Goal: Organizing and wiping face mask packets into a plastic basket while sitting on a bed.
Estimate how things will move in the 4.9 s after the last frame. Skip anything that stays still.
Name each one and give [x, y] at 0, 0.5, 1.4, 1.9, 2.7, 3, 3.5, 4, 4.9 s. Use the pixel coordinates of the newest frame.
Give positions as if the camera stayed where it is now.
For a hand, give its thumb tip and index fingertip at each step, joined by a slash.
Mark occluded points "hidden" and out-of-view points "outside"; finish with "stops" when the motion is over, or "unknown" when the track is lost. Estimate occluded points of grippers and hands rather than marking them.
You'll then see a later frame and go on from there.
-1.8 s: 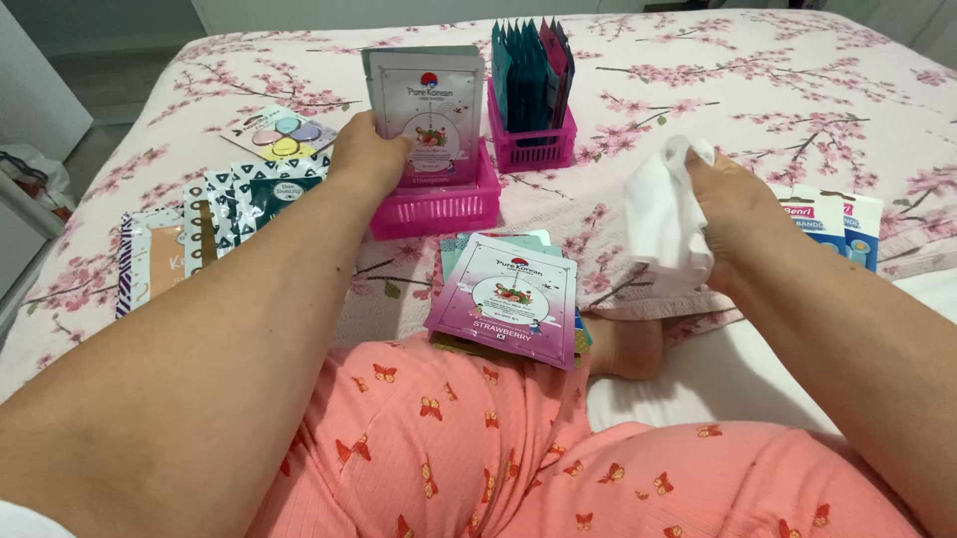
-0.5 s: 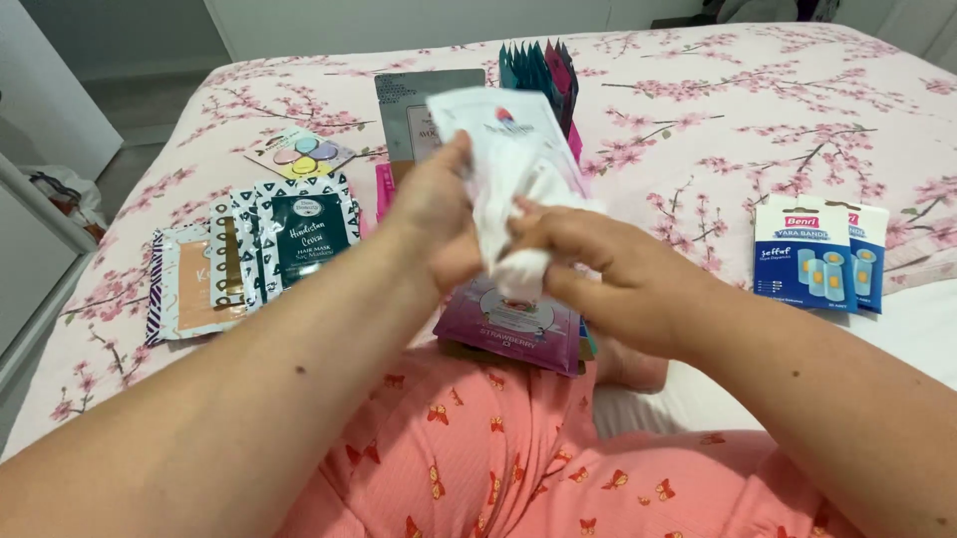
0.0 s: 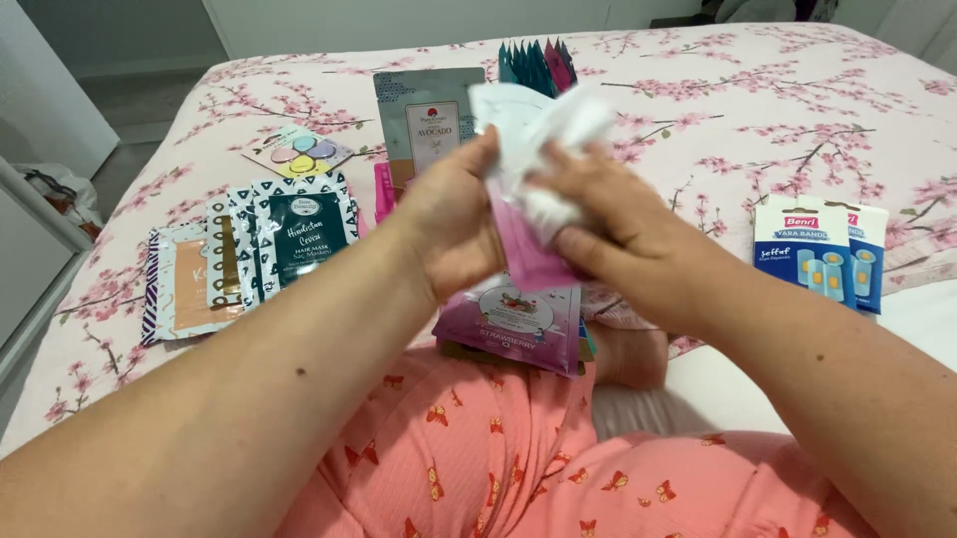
strawberry face mask packet: [523, 187] [531, 129] [584, 143] [575, 130] [578, 165] [550, 129] [539, 130] [529, 113] [515, 240]
white wet wipe: [561, 157] [668, 167] [682, 154] [641, 257] [671, 228] [620, 249] [625, 237] [528, 217] [642, 189]
left hand: [499, 126]/[577, 143] [444, 58]/[533, 63] [560, 153]/[557, 136] [563, 171]/[559, 153] [554, 208]/[542, 167] [536, 172]/[513, 137] [531, 167]/[516, 132] [493, 142]/[510, 152] [495, 231]/[505, 236]
right hand: [573, 229]/[553, 156] [694, 130]/[631, 125] [635, 162]/[616, 136] [636, 165]/[610, 159] [633, 165]/[610, 170] [607, 215]/[585, 199] [627, 192]/[598, 202] [554, 263]/[516, 230] [660, 184]/[639, 170]

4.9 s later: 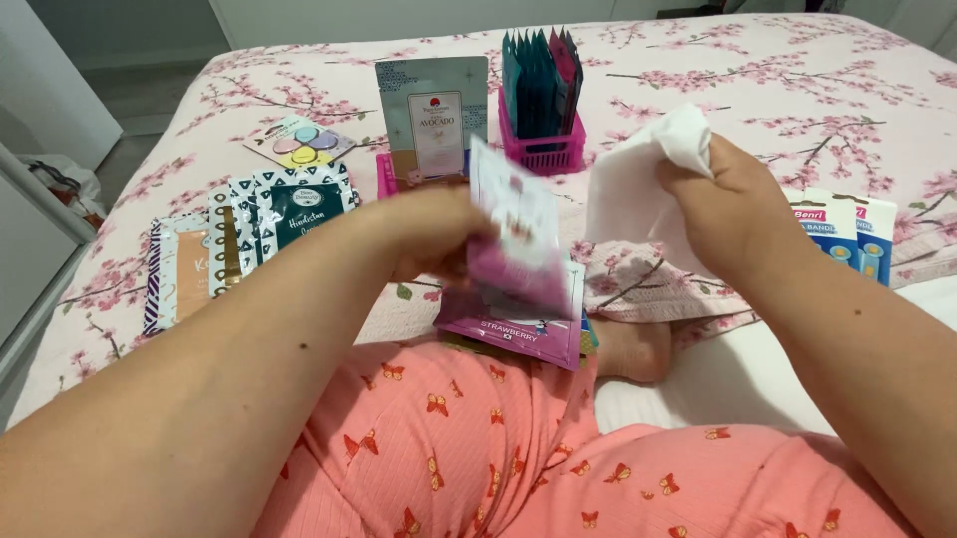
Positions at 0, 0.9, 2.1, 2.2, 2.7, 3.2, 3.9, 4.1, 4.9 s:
strawberry face mask packet: [516, 227] [523, 272] [523, 272] [523, 272] [523, 272] [523, 272] hidden hidden hidden
avocado face mask packet: [435, 123] [382, 45] [596, 143] [595, 165] [547, 298] stops
pink plastic basket: [404, 179] [404, 179] [404, 179] [404, 179] [404, 179] [442, 141] [595, 204] [585, 228] hidden
white wet wipe: [646, 179] [620, 194] [672, 205] [684, 198] [675, 209] [647, 206] [698, 287] [675, 301] [533, 257]
left hand: [496, 222]/[507, 228] [341, 25]/[335, 25] [551, 109]/[576, 111] [599, 136]/[608, 149] [440, 175]/[402, 148] [401, 145]/[380, 135] [528, 185]/[478, 197] [557, 248]/[521, 119] [478, 136]/[516, 158]
right hand: [663, 174]/[643, 160] [635, 186]/[626, 169] [702, 125]/[635, 151] [677, 138]/[642, 152] [732, 141]/[692, 161] [699, 153]/[658, 166] [712, 112]/[641, 162] [684, 132]/[636, 182] [529, 259]/[503, 221]

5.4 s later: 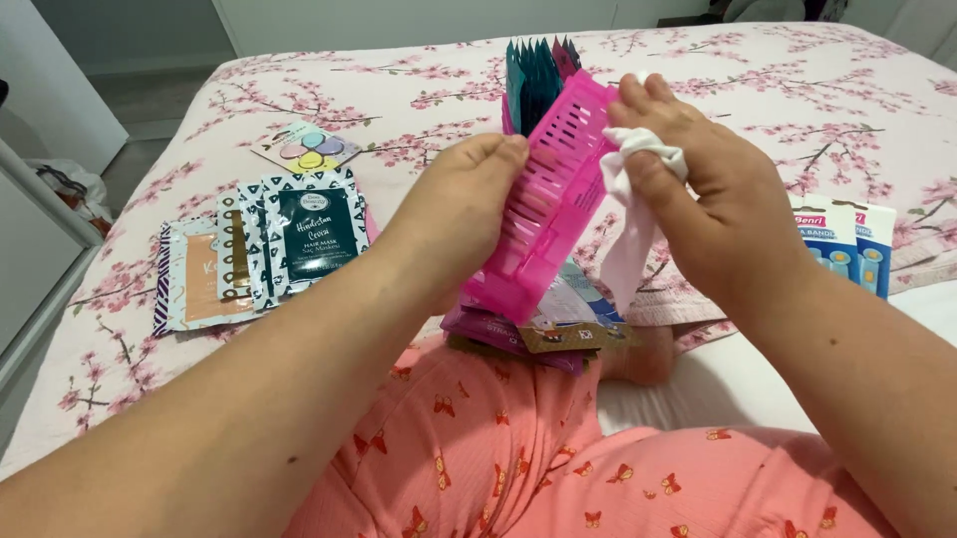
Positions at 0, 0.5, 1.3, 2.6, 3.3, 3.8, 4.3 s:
pink plastic basket: [550, 197] [560, 145] [550, 139] [563, 147] [546, 190] [526, 191] [534, 176]
white wet wipe: [634, 202] [660, 250] [625, 281] [685, 236] [528, 212] [554, 159] [641, 167]
small clear label sticker: [588, 199] [573, 153] [580, 153] [582, 163] hidden hidden hidden
left hand: [518, 136]/[546, 172] [520, 68]/[543, 113] [525, 59]/[540, 111] [535, 60]/[542, 130] [490, 159]/[526, 173] [478, 162]/[508, 168] [470, 154]/[503, 161]
right hand: [637, 158]/[617, 120] [688, 200]/[618, 178] [635, 231]/[583, 167] [711, 180]/[658, 143] [551, 270]/[529, 223] [613, 210]/[562, 164] [631, 187]/[630, 120]

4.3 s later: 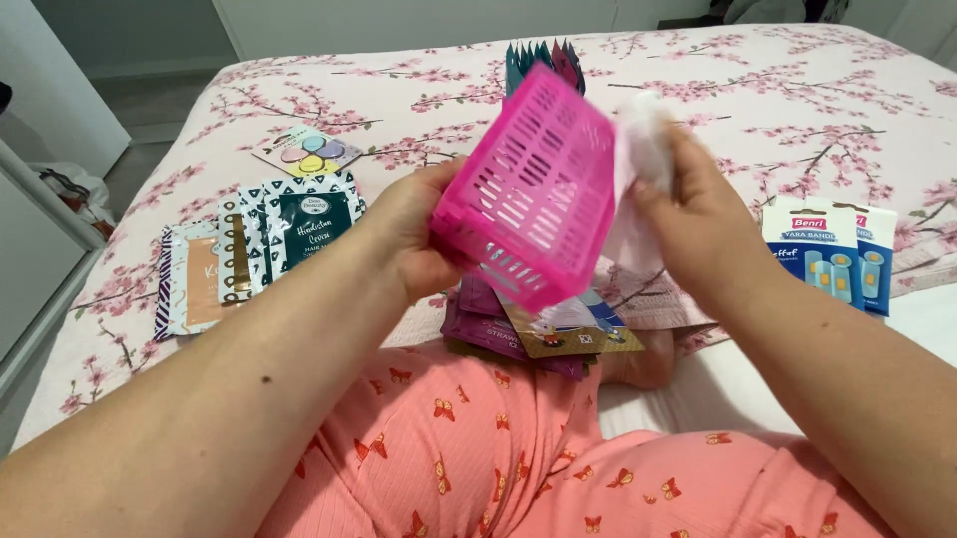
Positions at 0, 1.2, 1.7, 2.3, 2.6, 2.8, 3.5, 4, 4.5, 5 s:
pink plastic basket: [531, 187] [558, 180] [534, 194] [530, 201] [530, 204] [526, 192] [530, 217] [529, 205] [528, 204] [536, 209]
white wet wipe: [640, 172] [680, 235] stops
left hand: [468, 159]/[502, 166] [537, 170]/[538, 170] [548, 207]/[523, 139] [541, 208]/[537, 151] [540, 204]/[540, 147] [533, 202]/[530, 138] [540, 210]/[545, 165] [539, 207]/[545, 156] [537, 209]/[546, 157] [550, 219]/[561, 164]
right hand: [629, 192]/[629, 126] [669, 177]/[672, 155] [577, 217]/[573, 188] [567, 223]/[568, 204] [570, 214]/[567, 198] [566, 224]/[559, 192] [571, 214]/[575, 203] [567, 223]/[568, 207] [565, 233]/[570, 220] [578, 247]/[586, 230]

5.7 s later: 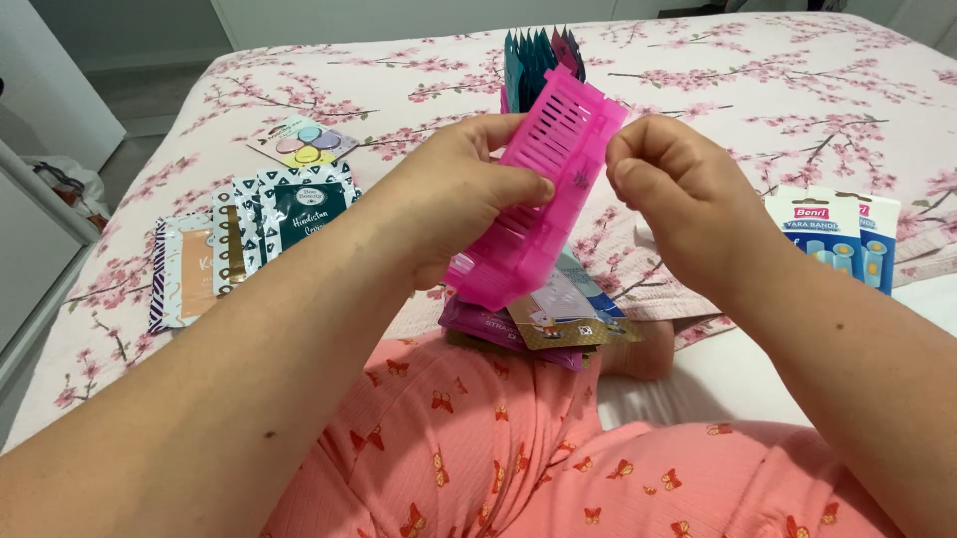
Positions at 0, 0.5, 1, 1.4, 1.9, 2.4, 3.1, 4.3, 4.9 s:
pink plastic basket: [546, 185] [535, 187] [542, 190] [549, 177] [531, 165] [536, 174] [543, 179] [517, 154] [543, 118]
white wet wipe: [644, 232] [644, 232] [644, 232] [644, 232] [644, 232] [644, 232] [644, 232] [640, 159] [679, 114]
small clear label sticker: [588, 170] [620, 148] [657, 124] [689, 102] hidden hidden hidden hidden hidden
left hand: [550, 185]/[568, 130] [547, 190]/[564, 139] [549, 183]/[574, 132] [543, 184]/[560, 117] [526, 174]/[533, 109] [530, 179]/[545, 122] [537, 184]/[557, 128] [504, 148]/[512, 114] [480, 187]/[518, 111]
right hand: [616, 173]/[619, 182] [571, 194]/[591, 181] [620, 142]/[622, 145] [706, 98]/[699, 95] [654, 145]/[657, 120] [738, 146]/[740, 164] [744, 176]/[766, 169] [662, 123]/[663, 98] [668, 113]/[698, 31]

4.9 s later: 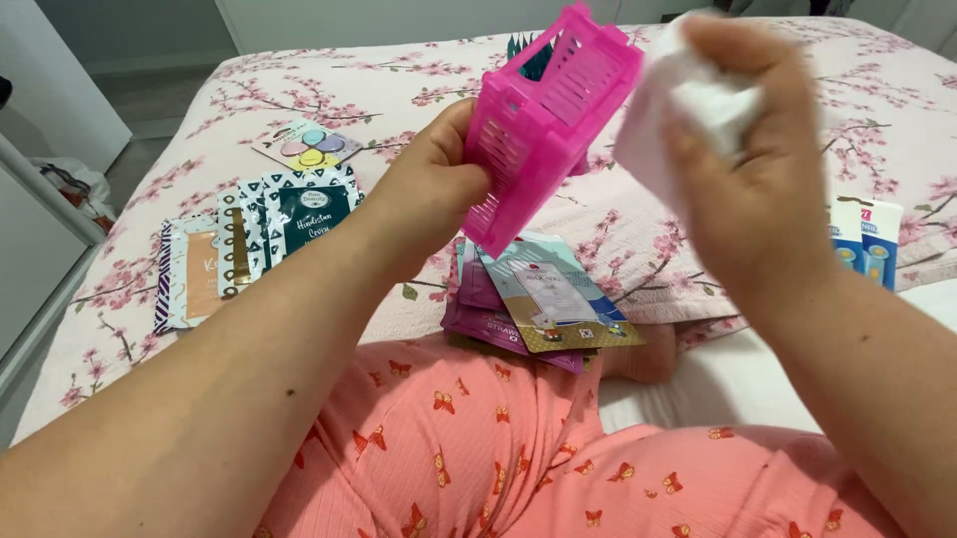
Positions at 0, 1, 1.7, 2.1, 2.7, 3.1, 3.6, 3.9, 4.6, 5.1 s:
pink plastic basket: [546, 123] [562, 155] [601, 213] [624, 174] [515, 164] [534, 186] [535, 177] [583, 199] [599, 243] [593, 229]
white wet wipe: [680, 120] [718, 108] [707, 121] [763, 102] [587, 170] [609, 169] [612, 167] [716, 107] [637, 156] [715, 109]
left hand: [483, 190]/[521, 115] [555, 178]/[542, 161] [594, 176]/[542, 90] [561, 236]/[530, 112] [551, 228]/[514, 136] [558, 233]/[516, 147] [560, 225]/[524, 141] [545, 260]/[554, 147] [598, 217]/[587, 163] [560, 199]/[530, 199]
right hand: [669, 118]/[699, 39] [750, 100]/[771, 49] [760, 76]/[693, 162] [848, 61]/[730, 106] [549, 250]/[548, 142] [581, 221]/[578, 162] [583, 210]/[594, 146] [688, 142]/[666, 140] [601, 189]/[617, 216] [745, 75]/[674, 111]

